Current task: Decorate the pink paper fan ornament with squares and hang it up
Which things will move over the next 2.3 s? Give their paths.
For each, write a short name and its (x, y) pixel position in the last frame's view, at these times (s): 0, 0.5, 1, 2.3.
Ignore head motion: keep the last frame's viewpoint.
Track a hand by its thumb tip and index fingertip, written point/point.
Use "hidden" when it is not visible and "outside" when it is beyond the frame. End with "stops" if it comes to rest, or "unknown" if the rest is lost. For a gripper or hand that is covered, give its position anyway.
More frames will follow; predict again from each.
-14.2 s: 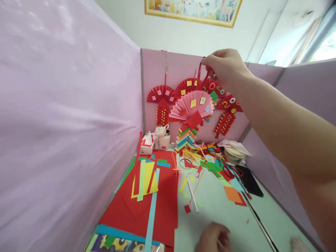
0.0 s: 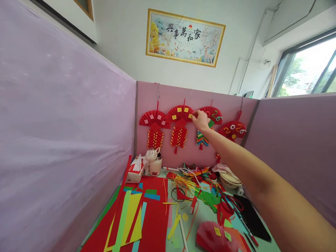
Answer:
right hand: (194, 116)/(193, 115) (209, 151)/(208, 151) (242, 225)/(245, 232) (241, 227)/(234, 219)

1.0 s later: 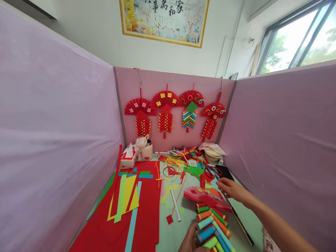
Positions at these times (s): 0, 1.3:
pink paper fan ornament: (209, 210) (197, 204)
left hand: outside/(209, 223) (184, 240)/(188, 211)
right hand: (214, 183)/(218, 188) (210, 183)/(207, 179)

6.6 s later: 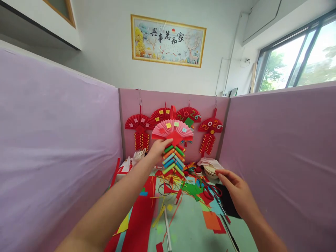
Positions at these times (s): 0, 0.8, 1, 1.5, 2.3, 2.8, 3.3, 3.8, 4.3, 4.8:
pink paper fan ornament: (173, 142) (176, 120) (176, 122) (175, 125) stops
left hand: (175, 140)/(173, 142) (173, 112)/(173, 115) (174, 117)/(175, 120) (175, 122)/(175, 124) (170, 137)/(165, 132) (171, 219)/(170, 207) outside outside stops
right hand: (217, 174)/(214, 173) (221, 207)/(218, 210) (222, 208)/(218, 210) (223, 212)/(218, 214) (221, 217)/(217, 219) (198, 250)/(194, 248) outside/(177, 249) outside/(177, 251) outside outside

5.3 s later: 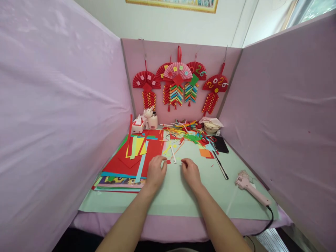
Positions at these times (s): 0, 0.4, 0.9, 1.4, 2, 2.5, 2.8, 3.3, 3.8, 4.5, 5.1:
long white stick: (173, 155) (173, 155) (174, 154) (190, 145) (207, 135) stops
pink hot glue gun: (250, 187) (250, 187) (250, 187) (250, 187) (250, 187) (250, 187) (250, 187) (248, 183) (245, 171) stops
left hand: (164, 161)/(167, 160) (150, 155)/(151, 152) (154, 158)/(157, 157) (157, 159)/(160, 158) (161, 160)/(163, 161) (165, 163)/(167, 163) (167, 164)/(169, 164) (169, 165)/(170, 165) stops
right hand: (184, 163)/(180, 161) (179, 162)/(181, 164) (178, 161)/(180, 163) (193, 152)/(195, 154) (208, 138)/(213, 139) (189, 145)/(190, 145) (199, 173)/(200, 169) (251, 187)/(249, 181) (246, 173)/(245, 168) (242, 168)/(244, 171) unknown

